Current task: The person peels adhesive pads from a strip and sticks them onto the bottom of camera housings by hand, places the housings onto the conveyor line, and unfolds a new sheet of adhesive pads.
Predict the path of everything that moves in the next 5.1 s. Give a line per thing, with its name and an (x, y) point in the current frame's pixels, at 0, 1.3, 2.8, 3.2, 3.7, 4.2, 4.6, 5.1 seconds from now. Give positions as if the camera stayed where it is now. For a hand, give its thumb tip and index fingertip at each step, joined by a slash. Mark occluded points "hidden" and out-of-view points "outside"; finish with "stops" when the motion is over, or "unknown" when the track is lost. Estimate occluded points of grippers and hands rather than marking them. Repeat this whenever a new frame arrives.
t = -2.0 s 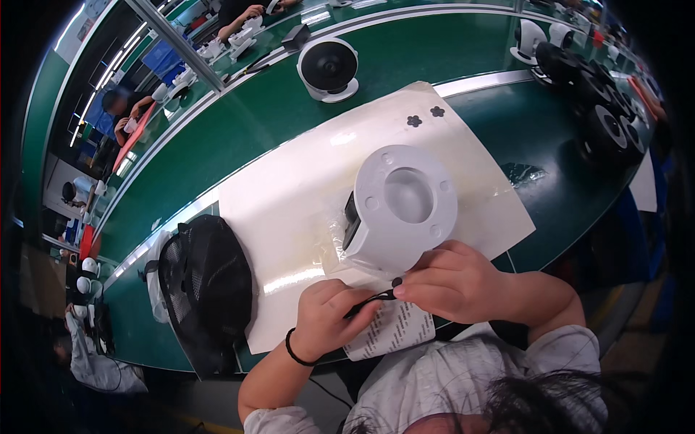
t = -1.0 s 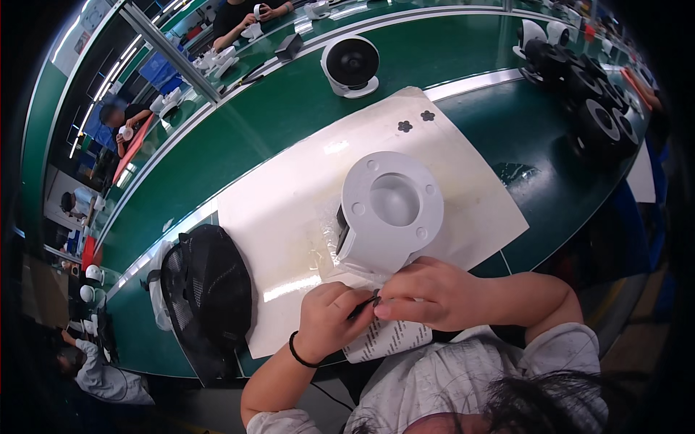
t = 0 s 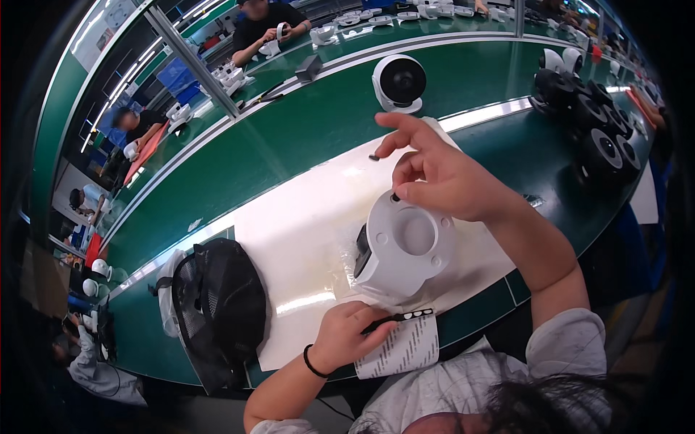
right hand: (404, 194)/(375, 121) (404, 235)/(360, 214) (440, 268)/(440, 264) (440, 280)/(437, 266) (437, 274)/(435, 264) (404, 326)/(401, 323) (421, 305)/(423, 304) (446, 220)/(445, 217)

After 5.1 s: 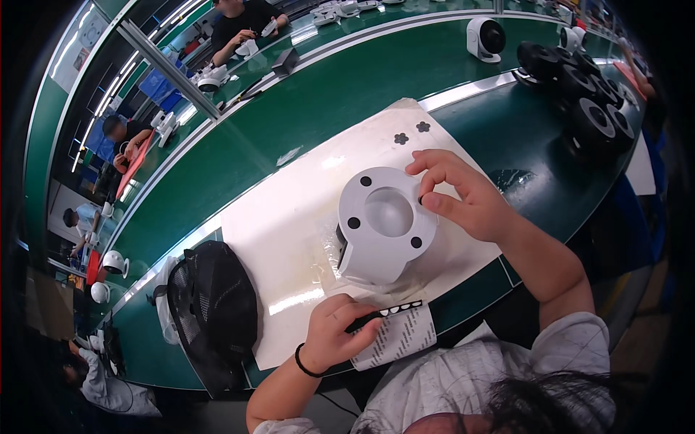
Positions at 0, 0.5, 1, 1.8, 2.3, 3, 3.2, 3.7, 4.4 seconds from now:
sheet of black adhesive pads: (395, 333) (396, 332) (399, 338) (398, 337) (391, 342) (408, 325) stops
white camera housing: (386, 225) (386, 225) (386, 215) (412, 65) stops
left hand: (377, 322)/(371, 310) (378, 322)/(373, 311) (390, 326)/(388, 312) (392, 323)/(391, 311) (387, 328)/(385, 316) (371, 317)/(369, 298) (375, 318)/(372, 299) (384, 322)/(379, 301) (380, 320)/(373, 301)
right hand: (427, 201)/(427, 198) (427, 236)/(432, 209) (418, 161)/(408, 179) (389, 130)/(388, 117) (403, 335)/(394, 317) (412, 297)/(401, 292) (409, 301)/(403, 289) (406, 313)/(404, 294) (408, 302)/(413, 289)

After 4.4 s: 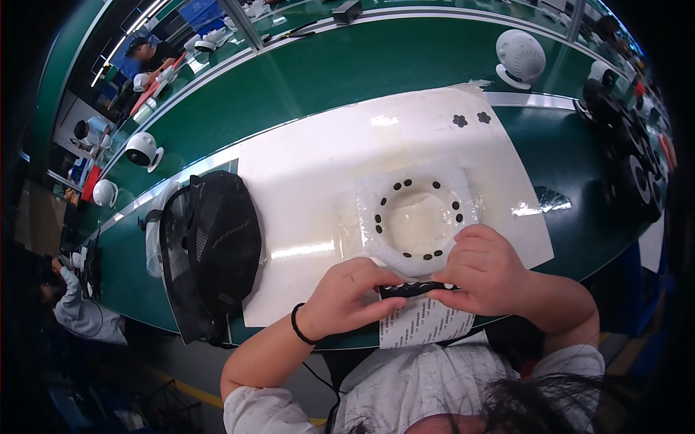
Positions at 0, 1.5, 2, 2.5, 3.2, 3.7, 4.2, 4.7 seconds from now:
sheet of black adhesive pads: (424, 317) (427, 298) (429, 296) (434, 299) (438, 295) (431, 300) (430, 301) (426, 301)
left hand: (399, 304)/(398, 282) (393, 282)/(388, 271) (390, 281)/(386, 269) (389, 284)/(386, 269) (404, 283)/(401, 272) (402, 281)/(400, 272) (400, 280)/(400, 272) (391, 281)/(390, 270)
right hand: (436, 293)/(446, 281) (461, 299)/(457, 259) (524, 370)/(509, 379) (539, 361)/(521, 376) (458, 358)/(458, 354) (448, 332)/(440, 318) (447, 349)/(440, 325) (490, 426)/(459, 418)

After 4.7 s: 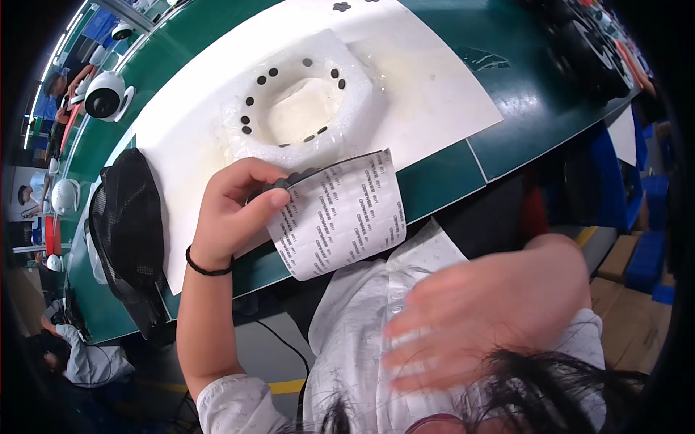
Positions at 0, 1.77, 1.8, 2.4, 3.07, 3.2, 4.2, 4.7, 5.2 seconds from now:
sheet of black adhesive pads: (339, 214) (347, 205) (347, 205) (348, 206) (347, 204) (351, 203) (356, 200) (357, 197) (369, 196)
left hand: (285, 198)/(284, 185) (282, 192)/(273, 172) (281, 193)/(272, 172) (281, 192)/(271, 172) (288, 190)/(280, 167) (289, 190)/(281, 166) (293, 188)/(285, 167) (325, 181)/(322, 158) (345, 191)/(342, 160)
right hand: (449, 383)/(402, 372) (466, 214)/(464, 147) (475, 217)/(468, 148) (470, 229)/(462, 159) (373, 171)/(352, 91) (401, 172)/(379, 91) (471, 236)/(457, 182) (376, 171)/(353, 121) (382, 174)/(361, 140)

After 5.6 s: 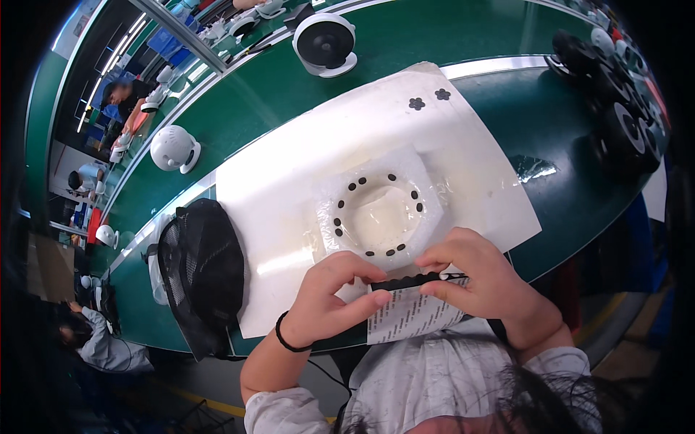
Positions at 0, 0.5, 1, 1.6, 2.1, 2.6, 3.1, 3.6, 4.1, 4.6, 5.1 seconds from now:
sheet of black adhesive pads: (413, 307) (417, 309) (418, 310) (413, 312) (416, 311) (419, 307) (420, 307) (423, 305) (424, 303) (400, 313) (401, 312)
white camera housing: (175, 149) (175, 149) (175, 149) (175, 149) (175, 149) (175, 149) (175, 149) (175, 149) (175, 149) (175, 149) (280, 61)
left hand: (386, 301)/(383, 279) (386, 304)/(382, 287) (399, 312)/(395, 287) (401, 306)/(398, 290) (402, 306)/(399, 291) (395, 303)/(390, 286) (394, 303)/(389, 289) (400, 301)/(392, 290) (398, 300)/(394, 292) (375, 319)/(370, 312) (386, 306)/(373, 308)
right hand: (427, 292)/(421, 262) (433, 298)/(432, 273) (423, 301)/(432, 288) (420, 302)/(428, 288) (423, 300)/(430, 289) (428, 297)/(435, 281) (429, 296)/(436, 282) (431, 290)/(438, 279) (433, 294)/(439, 280) (408, 237)/(390, 193) (292, 109)/(297, 86)

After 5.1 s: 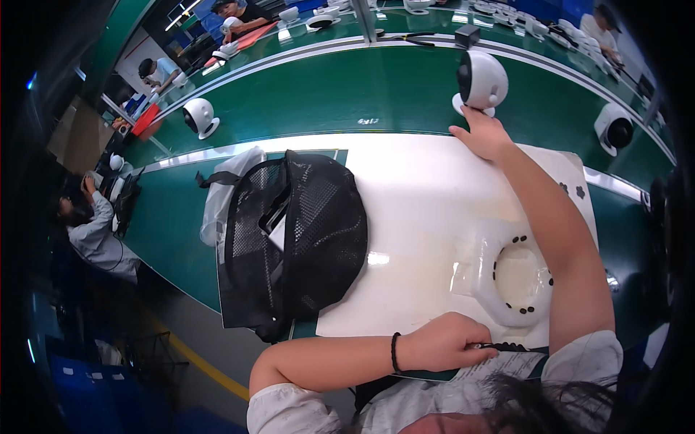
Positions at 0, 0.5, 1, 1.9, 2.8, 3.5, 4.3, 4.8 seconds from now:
sheet of black adhesive pads: (500, 361) (496, 360) (493, 364) (493, 373) (487, 373) (475, 375) (485, 368) (466, 369)
white camera housing: (481, 82) (499, 91) (515, 96) (548, 277) stops
left hand: (491, 353)/(473, 350) (488, 354)/(475, 350) (482, 356)/(473, 350) (474, 368)/(473, 360) (473, 365)/(471, 358) (467, 362)/(467, 356) (467, 357)/(463, 347) (449, 355)/(447, 345)
right hand: (454, 128)/(462, 108) (475, 135)/(483, 111) (499, 120)/(504, 111) (554, 341)/(570, 324) (510, 365)/(514, 358) (498, 365)/(495, 362) (593, 256)/(612, 215) (568, 274)/(556, 246)

